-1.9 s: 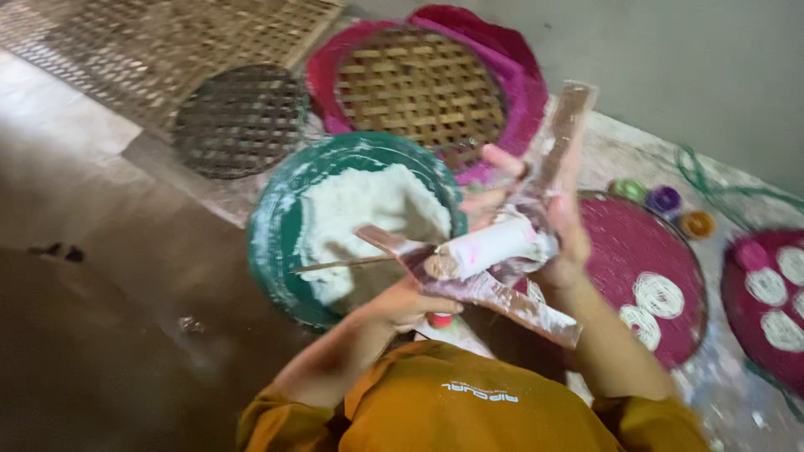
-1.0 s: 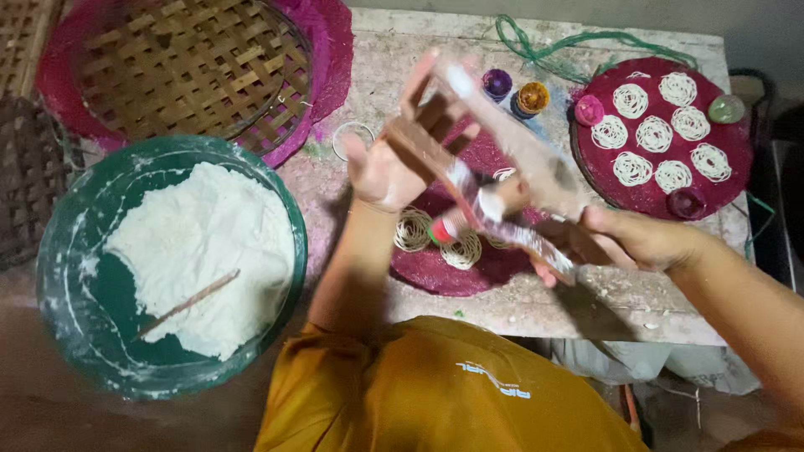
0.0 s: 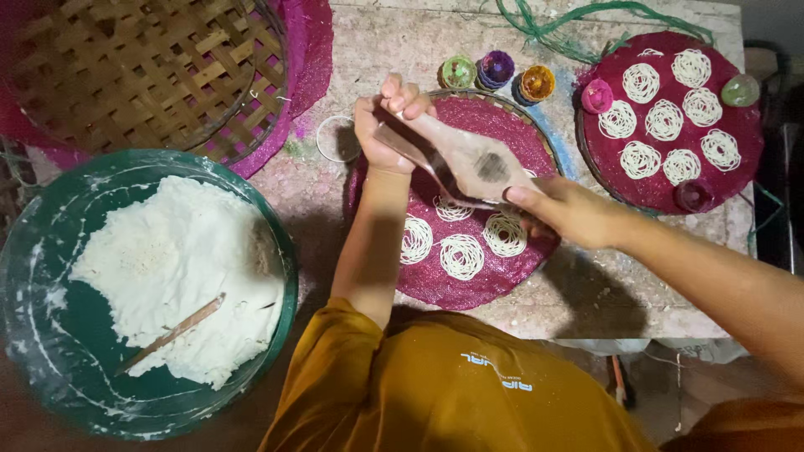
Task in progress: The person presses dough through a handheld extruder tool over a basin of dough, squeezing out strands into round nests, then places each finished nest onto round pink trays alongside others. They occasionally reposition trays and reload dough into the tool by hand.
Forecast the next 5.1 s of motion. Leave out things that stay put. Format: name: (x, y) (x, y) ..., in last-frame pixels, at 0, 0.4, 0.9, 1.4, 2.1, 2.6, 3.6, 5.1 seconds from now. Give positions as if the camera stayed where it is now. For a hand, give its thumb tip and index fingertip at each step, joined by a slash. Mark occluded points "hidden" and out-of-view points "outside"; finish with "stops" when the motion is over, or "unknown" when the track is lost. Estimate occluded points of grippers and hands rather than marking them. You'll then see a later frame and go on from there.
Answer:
wooden dough press: (475, 169) (488, 155) (492, 146) (458, 169) (433, 98) (432, 82) (494, 143) (493, 111)
left hand: (370, 99)/(387, 102) (386, 89)/(404, 88) (428, 145)/(442, 147) (334, 106)/(384, 76) (322, 53)/(341, 56) (325, 33)/(350, 29) (380, 69)/(416, 75) (441, 89)/(473, 118)
right hand: (517, 193)/(533, 229) (530, 179)/(547, 213) (529, 168)/(527, 186) (511, 163)/(490, 191) (465, 109)/(488, 137) (473, 98)/(485, 120) (537, 147)/(529, 193) (531, 134)/(542, 150)

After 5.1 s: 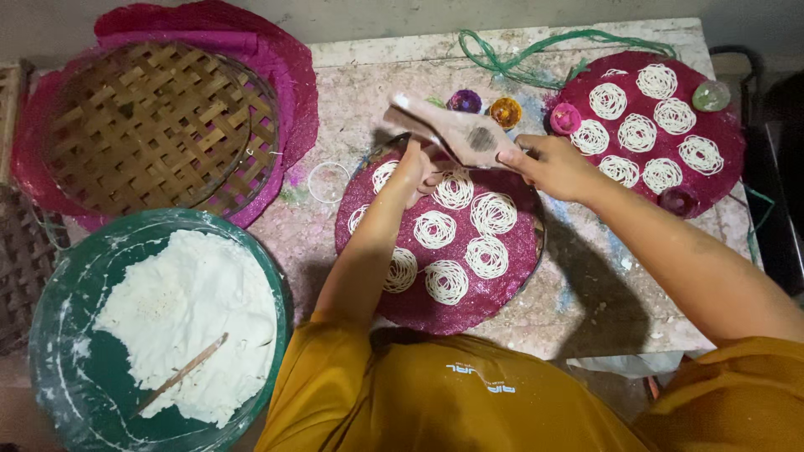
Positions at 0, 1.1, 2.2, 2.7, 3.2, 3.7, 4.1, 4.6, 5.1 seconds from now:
wooden dough press: (467, 138) (446, 116) (469, 85) (578, 127) (622, 206) (644, 242) (691, 247) (672, 254) (442, 349)
bright pink round mesh sheet: (284, 148) (284, 148) (284, 148) (281, 102) (280, 111) (286, 125) (332, 117) (430, 216) (426, 193)
left hand: (420, 124)/(455, 146) (342, 77)/(371, 92) (412, 111)/(429, 116) (292, 131)/(293, 116) (275, 150)/(276, 148) (279, 164)/(273, 165) (299, 137)/(308, 115) (484, 282)/(485, 266) (467, 370)/(463, 315)
right hand: (504, 155)/(520, 170) (476, 121)/(493, 137) (498, 101)/(507, 106) (596, 178)/(566, 192) (629, 271)/(587, 248) (641, 307)/(594, 289) (684, 309)/(629, 286) (671, 316)/(618, 298) (502, 370)/(512, 338)

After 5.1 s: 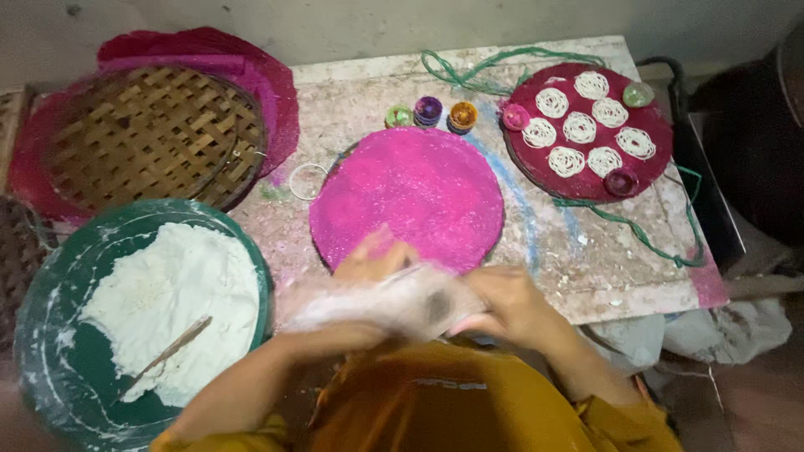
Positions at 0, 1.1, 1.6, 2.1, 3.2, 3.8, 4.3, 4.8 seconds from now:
wooden dough press: (408, 305) (119, 312) (66, 349) (61, 335) (144, 294) (133, 294) (102, 294) (64, 295)
flat wooden spatula: (166, 355) (166, 355) (160, 326) (243, 286) (104, 296) (97, 325) (70, 314) (94, 305)
left hand: (428, 311)/(423, 264) (158, 338)/(170, 328) (113, 342)/(83, 343) (112, 326)/(58, 330) (184, 301)/(147, 276) (158, 298)/(89, 270) (137, 292)/(60, 270) (99, 296)/(12, 299)
right hand: (468, 328)/(476, 300) (117, 244)/(77, 238) (199, 299)/(183, 300) (263, 277)/(253, 276) (152, 272)/(139, 269) (140, 308)/(130, 301) (128, 287)/(112, 283) (130, 292)/(81, 279)

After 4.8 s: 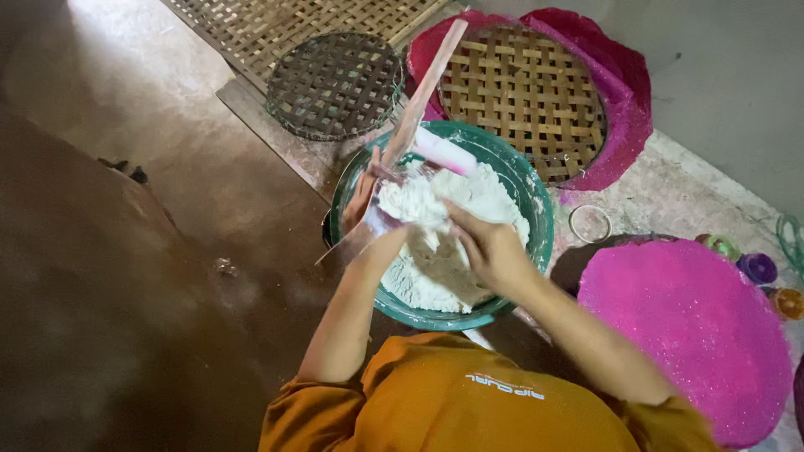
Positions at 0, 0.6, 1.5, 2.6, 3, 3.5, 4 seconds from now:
wooden dough press: (396, 182) (377, 143) (667, 410) (682, 400) (697, 391) (693, 385) (710, 373)
flat wooden spatula: (442, 226) (447, 227) (431, 255) stops
left hand: (410, 202)/(373, 158) (388, 167)/(350, 126) (633, 435)/(639, 391) (608, 277)/(628, 289) (622, 265)/(642, 281) (626, 265)/(655, 284) (594, 361)/(599, 320)
right hand: (456, 233)/(444, 198) (462, 244)/(450, 218) outside outside outside (751, 448)/outside (753, 433)/(716, 431)

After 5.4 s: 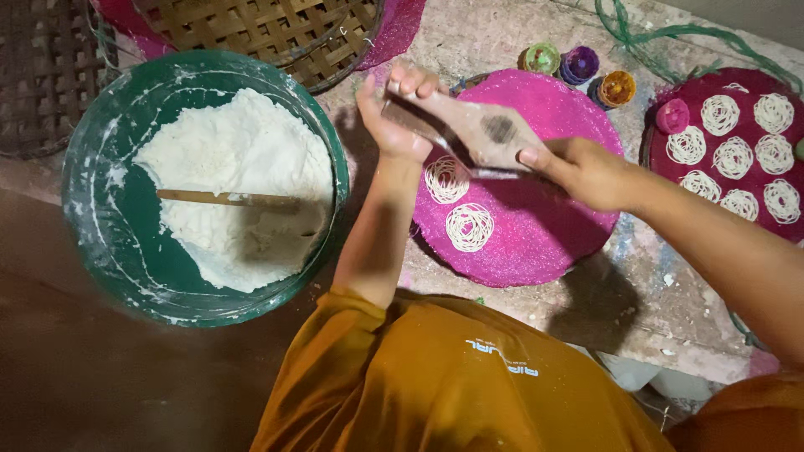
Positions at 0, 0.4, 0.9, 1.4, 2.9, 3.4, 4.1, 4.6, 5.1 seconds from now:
wooden dough press: (484, 133) (483, 129) (510, 104) (473, 97) (521, 60) (526, 69) (548, 67) (558, 57) (532, 52)
left hand: (364, 73)/(394, 83) (416, 104)/(439, 121) (405, 108)/(405, 85) (364, 17)/(393, 42) (436, 84)/(439, 62) outside/(460, 16) outside/(479, 13) (497, 38)/(521, 68) (522, 114)/(542, 62)
right hand: (525, 154)/(537, 183) (526, 147)/(532, 173) (552, 131)/(536, 165) (517, 116)/(528, 151) (560, 85)/(556, 116) (563, 94)/(566, 115) (582, 86)/(591, 117) (593, 84)/(599, 113) (567, 138)/(590, 117)

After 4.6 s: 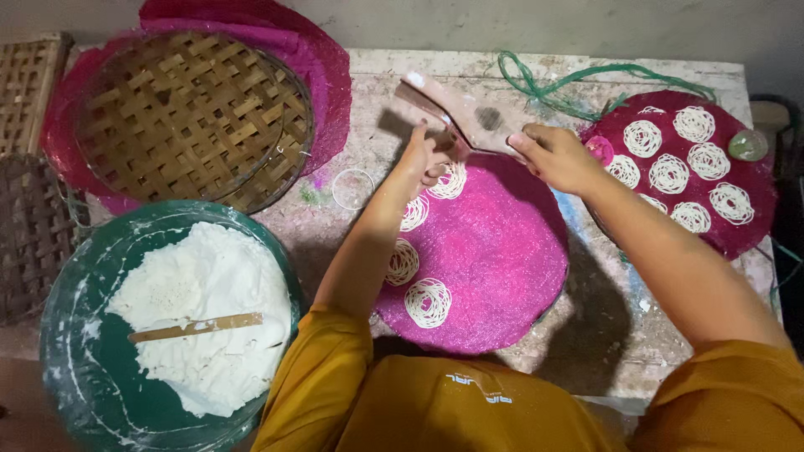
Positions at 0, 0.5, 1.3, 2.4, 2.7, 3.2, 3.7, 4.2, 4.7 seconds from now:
wooden dough press: (477, 123) (435, 142) (209, 342) (80, 343) (90, 342) (58, 352) (150, 309) (148, 311) (152, 304)
flat wooden spatula: (196, 328) (196, 328) (196, 328) (157, 283) (146, 329) (202, 350) (102, 325) (55, 386) (50, 388)
left hand: (423, 116)/(454, 133) (444, 192)/(448, 146) (179, 372)/(184, 337) (131, 346)/(111, 344) (140, 338)/(133, 342) (107, 339)/(69, 346) (175, 316)/(118, 291) (188, 311)/(141, 286) (183, 318)/(115, 284)
right hand: (514, 139)/(530, 161) (487, 208)/(506, 181) (325, 312)/(318, 286) (239, 260)/(230, 248) (216, 292)/(201, 288) (258, 320)/(248, 316) (191, 285)/(195, 267) (212, 292)/(185, 291) (194, 312)/(176, 305)

